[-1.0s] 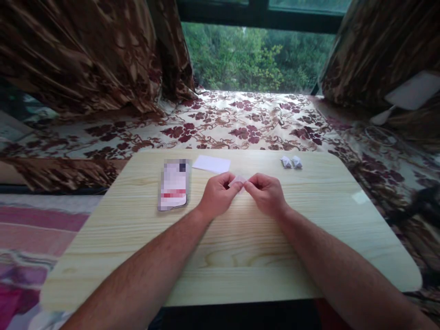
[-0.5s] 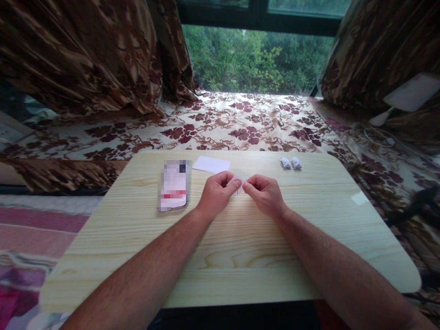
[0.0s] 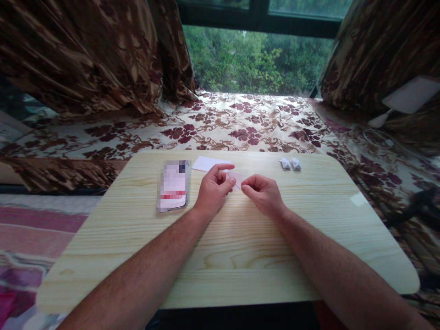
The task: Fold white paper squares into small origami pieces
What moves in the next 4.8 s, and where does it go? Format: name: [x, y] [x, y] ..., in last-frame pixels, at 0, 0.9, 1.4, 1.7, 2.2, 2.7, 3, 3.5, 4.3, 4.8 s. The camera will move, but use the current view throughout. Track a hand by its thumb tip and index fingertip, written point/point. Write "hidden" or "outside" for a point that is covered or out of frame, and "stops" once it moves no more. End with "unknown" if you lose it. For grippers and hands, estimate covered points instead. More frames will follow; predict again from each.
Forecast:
folded white paper: [237, 182] [236, 184] [235, 185] [235, 185] [236, 188] [236, 189] [237, 189] [238, 190] [240, 191] [242, 191]
left hand: [236, 179]/[235, 168] [236, 180]/[231, 174] [236, 179]/[233, 175] [235, 179]/[232, 175] [239, 181]/[236, 178] [237, 183]/[237, 180] [239, 185]/[237, 179] [241, 186]/[239, 179] [242, 191]/[243, 179] [244, 192]/[243, 181]

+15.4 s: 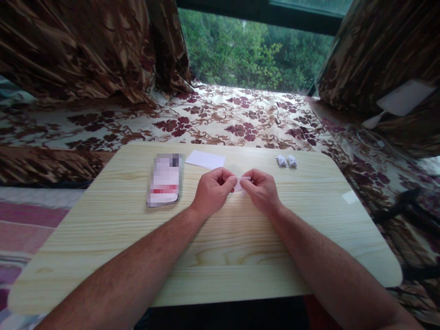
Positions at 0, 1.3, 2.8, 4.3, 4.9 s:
folded white paper: [239, 183] [239, 186] [236, 177] [235, 173] [234, 174]
left hand: [236, 179]/[235, 183] [237, 180]/[235, 185] [230, 171]/[231, 176] [238, 179]/[234, 180] [239, 182]/[235, 185]

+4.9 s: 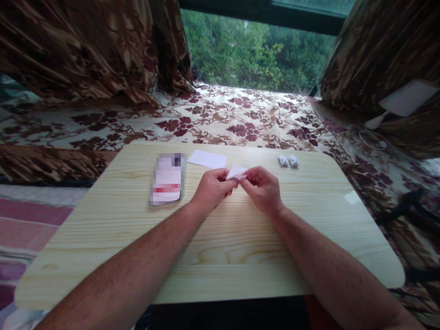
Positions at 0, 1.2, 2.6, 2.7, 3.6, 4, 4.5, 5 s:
left hand: [241, 181]/[237, 184] [237, 176]/[236, 182] [239, 175]/[236, 183] [239, 178]/[236, 182] [242, 179]/[236, 174] [241, 180]/[237, 174] [241, 181]/[237, 174] [243, 183]/[236, 169]

